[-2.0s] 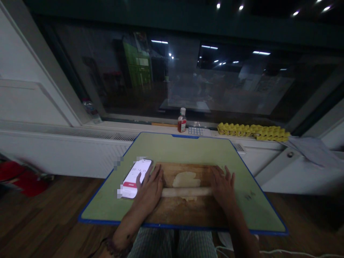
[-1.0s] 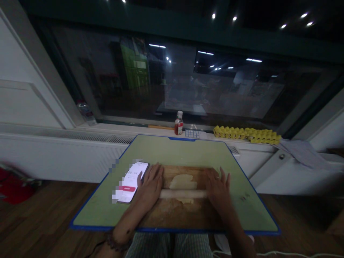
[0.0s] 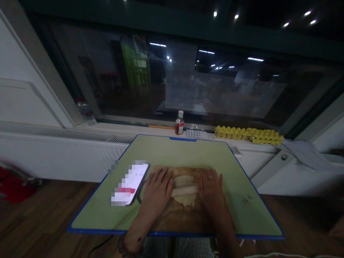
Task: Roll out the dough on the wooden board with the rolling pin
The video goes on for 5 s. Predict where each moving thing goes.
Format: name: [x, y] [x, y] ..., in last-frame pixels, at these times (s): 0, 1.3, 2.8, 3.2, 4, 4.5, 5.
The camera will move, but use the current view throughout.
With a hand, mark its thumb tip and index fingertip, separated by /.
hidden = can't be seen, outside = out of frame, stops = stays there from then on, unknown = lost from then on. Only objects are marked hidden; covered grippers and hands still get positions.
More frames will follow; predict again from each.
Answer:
wooden rolling pin: [184, 191] [185, 202] [185, 201] [187, 193] [187, 192] [187, 200] [185, 189]
left hand: [170, 181]/[172, 173] [172, 203]/[173, 183] [182, 215]/[180, 191] [183, 197]/[181, 178] [182, 201]/[181, 180] [184, 220]/[183, 194] [184, 196]/[181, 175]
right hand: [202, 180]/[199, 172] [202, 202]/[202, 185] [192, 210]/[196, 190] [190, 199]/[193, 181] [189, 201]/[192, 182] [190, 217]/[194, 195] [190, 192]/[189, 178]

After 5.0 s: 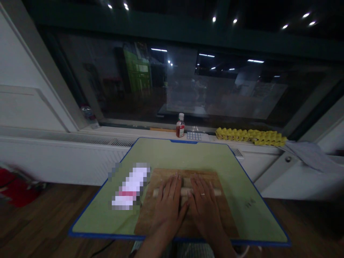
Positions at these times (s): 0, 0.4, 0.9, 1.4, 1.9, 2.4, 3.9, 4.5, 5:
wooden rolling pin: [187, 192] [188, 206] [187, 192] [189, 201] [187, 190] [188, 202] [187, 195] [186, 187] [187, 198]
left hand: [185, 200]/[182, 178] [186, 233]/[182, 205] [186, 199]/[182, 179] [185, 221]/[184, 196] [186, 196]/[183, 178] [183, 226]/[184, 201] [182, 210]/[184, 187] [183, 194]/[182, 174] [174, 214]/[182, 198]
right hand: [191, 195]/[191, 181] [193, 226]/[195, 204] [191, 195]/[191, 181] [193, 216]/[194, 195] [191, 193]/[191, 177] [192, 219]/[195, 199] [191, 204]/[193, 186] [190, 189]/[191, 175] [193, 211]/[196, 194]

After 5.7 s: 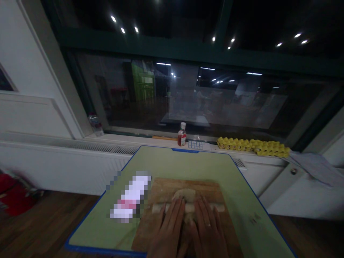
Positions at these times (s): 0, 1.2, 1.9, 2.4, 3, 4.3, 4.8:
wooden rolling pin: [188, 208] [187, 201] [188, 204] [188, 202] [188, 208] [205, 188] [205, 187]
left hand: [184, 230]/[185, 204] [184, 214]/[184, 190] [185, 221]/[185, 196] [185, 216]/[184, 192] [180, 235]/[187, 207] [184, 218]/[190, 203] [186, 218]/[190, 210]
right hand: [192, 220]/[194, 200] [192, 205]/[192, 190] [193, 212]/[193, 194] [191, 209]/[193, 192] [199, 222]/[193, 205] [207, 202]/[205, 192] [207, 202]/[206, 192]

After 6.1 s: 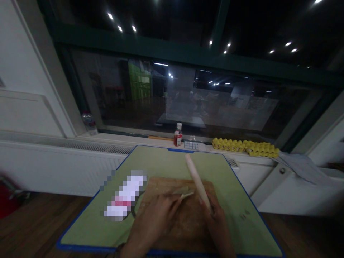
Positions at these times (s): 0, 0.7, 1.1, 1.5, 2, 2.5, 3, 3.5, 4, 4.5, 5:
wooden rolling pin: [199, 186] [194, 188] [190, 190] [186, 197] [180, 205] [182, 207] [181, 211] [183, 209] [183, 211] [184, 213] [184, 222]
flat piece of dough: [180, 197] [173, 201] [174, 202] [178, 205] [180, 202] stops
left hand: [177, 200]/[182, 202] [165, 218]/[170, 198] [178, 229]/[173, 203] [188, 250]/[189, 219] [179, 241]/[186, 218] [163, 203]/[163, 188] [164, 199]/[167, 190] [164, 190]/[169, 180] [164, 195]/[170, 183] [165, 196]/[171, 184] [162, 212]/[168, 195]
right hand: [202, 200]/[200, 192] [198, 204]/[197, 194] [196, 206]/[195, 197] [196, 212]/[192, 201] [194, 212]/[189, 203] [198, 210]/[194, 196] [206, 198]/[201, 193] [208, 197]/[202, 186] [208, 198]/[203, 188] [211, 202]/[205, 192] [211, 211]/[206, 198]

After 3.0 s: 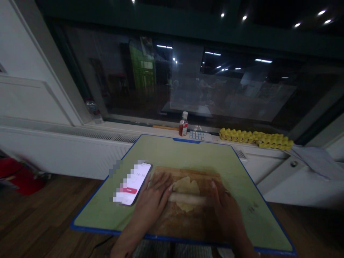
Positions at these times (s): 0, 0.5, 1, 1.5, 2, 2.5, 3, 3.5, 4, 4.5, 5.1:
wooden rolling pin: [188, 199] [189, 197] [189, 200] [190, 201] [190, 210] [191, 212] [190, 202] [190, 204] [190, 205] [184, 205] [187, 186]
left hand: [170, 188]/[173, 179] [170, 179]/[174, 169] [170, 184]/[176, 173] [171, 185]/[177, 174] [168, 200]/[174, 184] [169, 210]/[174, 191] [171, 188]/[173, 174] [172, 193]/[175, 178] [171, 195]/[175, 183] [171, 209]/[174, 194] [183, 192]/[182, 178]
right hand: [213, 189]/[208, 183] [214, 187]/[209, 177] [215, 188]/[209, 178] [217, 192]/[211, 182] [217, 201]/[212, 188] [217, 204]/[213, 190] [217, 198]/[209, 184] [217, 199]/[207, 185] [213, 198]/[207, 188] [213, 198]/[207, 187] [203, 191]/[197, 181]

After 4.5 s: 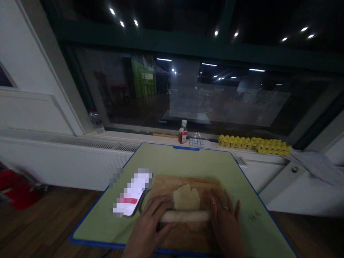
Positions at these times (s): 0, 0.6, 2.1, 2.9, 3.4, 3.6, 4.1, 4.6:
wooden rolling pin: [185, 216] [188, 195] [188, 197] [188, 197] [189, 198] [189, 197] [190, 197] [190, 204]
left hand: [172, 220]/[175, 204] [183, 201]/[182, 186] [178, 202]/[177, 184] [178, 203]/[180, 186] [179, 206]/[182, 187] [179, 206]/[182, 187] [181, 207]/[182, 187] [181, 223]/[181, 199]
right hand: [215, 207]/[209, 196] [204, 200]/[198, 189] [207, 204]/[201, 192] [206, 204]/[199, 189] [206, 204]/[200, 190] [206, 204]/[199, 191] [204, 205]/[203, 190] [201, 220]/[205, 200]

